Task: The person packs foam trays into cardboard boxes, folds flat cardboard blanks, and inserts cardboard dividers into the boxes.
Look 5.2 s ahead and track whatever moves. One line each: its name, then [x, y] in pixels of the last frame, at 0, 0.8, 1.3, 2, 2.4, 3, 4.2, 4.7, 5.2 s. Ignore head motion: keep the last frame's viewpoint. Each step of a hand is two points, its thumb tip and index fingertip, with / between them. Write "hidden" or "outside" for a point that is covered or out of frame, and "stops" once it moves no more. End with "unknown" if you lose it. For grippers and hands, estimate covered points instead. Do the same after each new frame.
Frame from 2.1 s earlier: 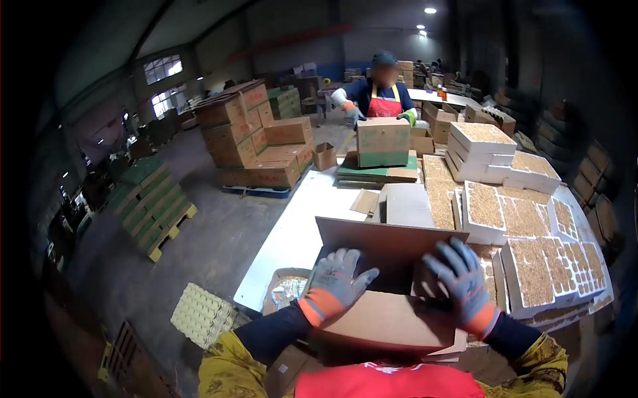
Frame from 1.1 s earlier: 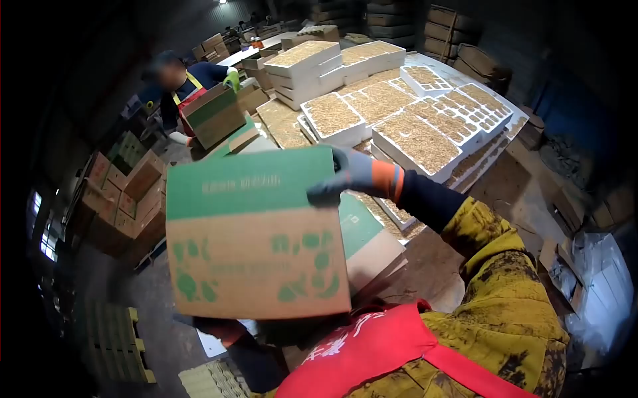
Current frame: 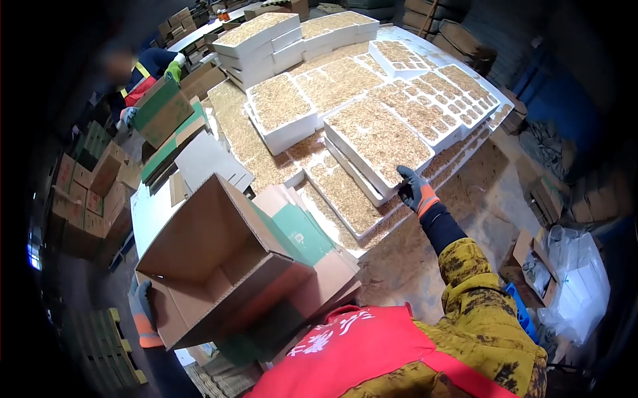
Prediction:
brown and green cardboard box: [221, 264] [215, 272] [233, 328] [229, 337] [238, 323] [236, 309] [231, 307] [212, 337] [199, 339]
white foam tray filled with husks: [379, 139] [322, 140] [167, 289] [162, 301] [182, 287] [190, 287] [191, 277] hidden hidden
white foam tray filled with husks: [361, 176] [361, 176] [361, 176] [361, 176] [361, 176] [361, 176] [372, 126] [180, 254] [177, 262]
left hand: [145, 285]/[143, 270] [149, 279]/[149, 269] [144, 289]/[145, 272] [136, 297]/[141, 281] [138, 288]/[144, 271] [136, 290]/[143, 272] [135, 290]/[144, 274] [131, 307]/[134, 286] [124, 306]/[116, 290]
right hand: [403, 166]/[404, 172] [427, 169]/[413, 151] [240, 286]/[193, 263] [171, 263]/[177, 230] [222, 252]/[250, 223] [244, 253]/[235, 236] [449, 164]/[436, 151] [276, 234]/[250, 209] [243, 207]/[248, 201]

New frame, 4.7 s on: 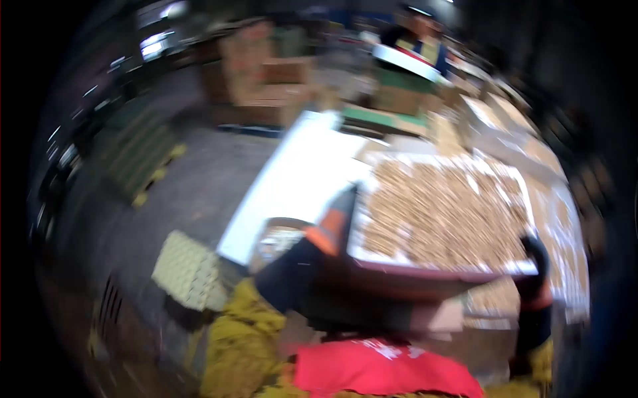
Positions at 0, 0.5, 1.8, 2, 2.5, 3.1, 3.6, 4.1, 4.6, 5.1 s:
brown and green cardboard box: [419, 284] [415, 276] [448, 293] [448, 293] [427, 292] [392, 307] [370, 300] [405, 294] stops
white foam tray filled with husks: [444, 214] [438, 216] [465, 239] [467, 239] [494, 244] [491, 246] [473, 242] [491, 253] [474, 251] [450, 252]
left hand: [365, 192]/[380, 184] [370, 185]/[367, 166] [404, 226]/[398, 201] [401, 223]/[397, 201] [381, 194]/[371, 169] [398, 194]/[393, 181] [387, 192]/[386, 181] [472, 264]/[486, 223] [475, 289]/[492, 245] [426, 236]/[431, 199]
right hand: [513, 264]/[524, 243] [508, 236]/[507, 235] [494, 254]/[503, 211] [489, 254]/[502, 212] [513, 250]/[523, 212] [512, 262]/[523, 236] [509, 254]/[513, 233] [507, 269]/[510, 231] [498, 276]/[505, 242] [478, 280]/[481, 227]

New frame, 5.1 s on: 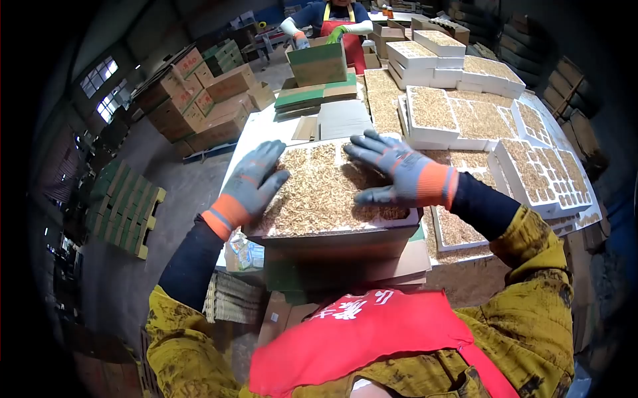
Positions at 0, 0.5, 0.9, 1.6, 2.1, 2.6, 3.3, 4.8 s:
brown and green cardboard box: [334, 244] [334, 244] [334, 244] [334, 244] [334, 207] [332, 209] [317, 210] [302, 206]
left hand: [291, 182]/[288, 148] [302, 200]/[295, 165] [303, 207]/[296, 171] [264, 192]/[266, 174] [264, 193]/[262, 160] [253, 191]/[257, 161] [273, 216]/[269, 190] [248, 210]/[245, 190]
right hand: [363, 208]/[354, 152] [360, 224]/[345, 165] [364, 226]/[347, 172] [351, 188]/[345, 163] [387, 178]/[391, 141] [403, 189]/[400, 147] [369, 212]/[364, 185] [379, 183]/[389, 148]

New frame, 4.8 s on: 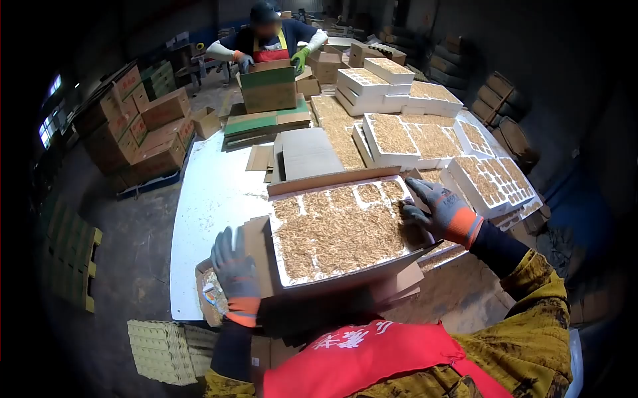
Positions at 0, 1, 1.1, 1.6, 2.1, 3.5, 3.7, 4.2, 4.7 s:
brown and green cardboard box: [344, 244] [350, 280] [350, 280] [350, 280] [365, 242] [349, 243] [341, 247] [336, 249] [335, 248]
white foam tray filled with husks: hidden hidden hidden hidden [350, 240] [346, 242] [342, 244] stops
white foam tray filled with husks: [344, 229] [346, 225] [346, 219] [389, 204] [486, 209] [445, 201] stops
left hand: [247, 256]/[242, 232] [268, 253]/[266, 233] [267, 248]/[263, 227] [302, 219]/[304, 200] [299, 243]/[297, 223] [306, 252]/[287, 229] [311, 253]/[284, 231] [305, 262]/[274, 237] [287, 264]/[273, 236]
right hand: [409, 211]/[410, 179] [410, 206]/[406, 195] [416, 208]/[413, 188] [474, 234]/[473, 199] [520, 249]/[515, 239] [409, 218]/[405, 203] [407, 225]/[409, 207] [389, 222]/[398, 201] [385, 213]/[387, 211]

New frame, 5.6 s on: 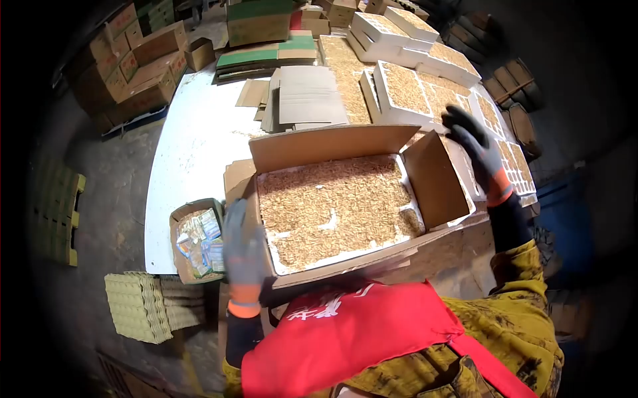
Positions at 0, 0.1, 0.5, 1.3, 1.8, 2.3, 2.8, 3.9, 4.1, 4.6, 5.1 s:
brown and green cardboard box: [339, 209] [339, 209] [332, 212] [311, 204] [310, 209] [311, 203] [295, 201] [285, 188] [291, 182] [288, 185] [292, 190]
white foam tray filled with husks: [337, 212] [337, 212] [332, 212] [311, 207] [312, 203] [320, 194] [299, 210] [302, 205] [305, 200] [310, 200] [308, 206]
left hand: [251, 230]/[234, 206] [218, 239]/[204, 219] [229, 279]/[224, 272] [232, 263]/[234, 259] [201, 226]/[198, 207] [216, 212]/[220, 200] [214, 209]/[216, 199] [213, 208]/[216, 200] [219, 211]/[221, 201] [213, 207]/[215, 200] [213, 206]/[214, 200]
right hand: [450, 134]/[443, 114] [455, 164]/[449, 149] [439, 216]/[432, 199] [384, 225]/[379, 208] [470, 150]/[463, 134] [274, 200]/[253, 189] [250, 197]/[233, 184] [255, 209]/[226, 189] [250, 206]/[225, 186] [255, 203]/[236, 192] [250, 203]/[232, 195]

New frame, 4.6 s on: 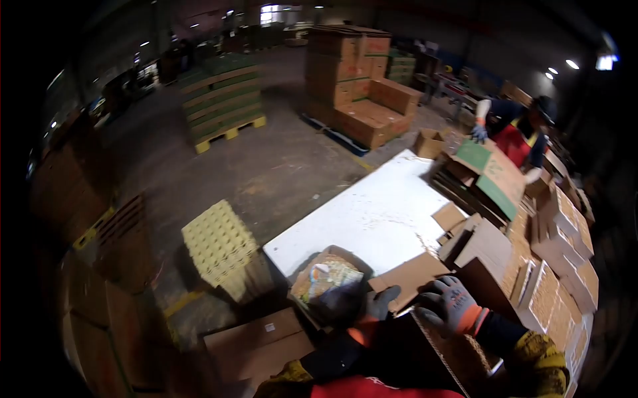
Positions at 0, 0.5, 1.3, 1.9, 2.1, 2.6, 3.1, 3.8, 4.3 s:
brown and green cardboard box: [454, 323] [454, 328] [448, 332] [452, 332] [453, 338] [454, 345] [449, 344] [458, 344] [465, 349]
white foam tray filled with husks: [459, 343] [456, 346] [452, 342] [453, 343] [457, 348] [459, 353] [454, 351] [461, 352] [467, 362]
left hand: [394, 289]/[397, 286] [397, 290]/[398, 286] [390, 291]/[391, 283] [390, 288]/[393, 283] [391, 292]/[395, 287] [394, 300]/[399, 296] [402, 299]/[406, 294] [414, 316]/[419, 309] [416, 323]/[419, 317]
right hand: [428, 318]/[422, 299] [430, 317]/[423, 301] [430, 322]/[423, 299] [423, 316]/[424, 297] [425, 322]/[425, 303] [434, 338]/[429, 319] [425, 333]/[419, 323] [424, 335]/[422, 321] [430, 347]/[429, 329]

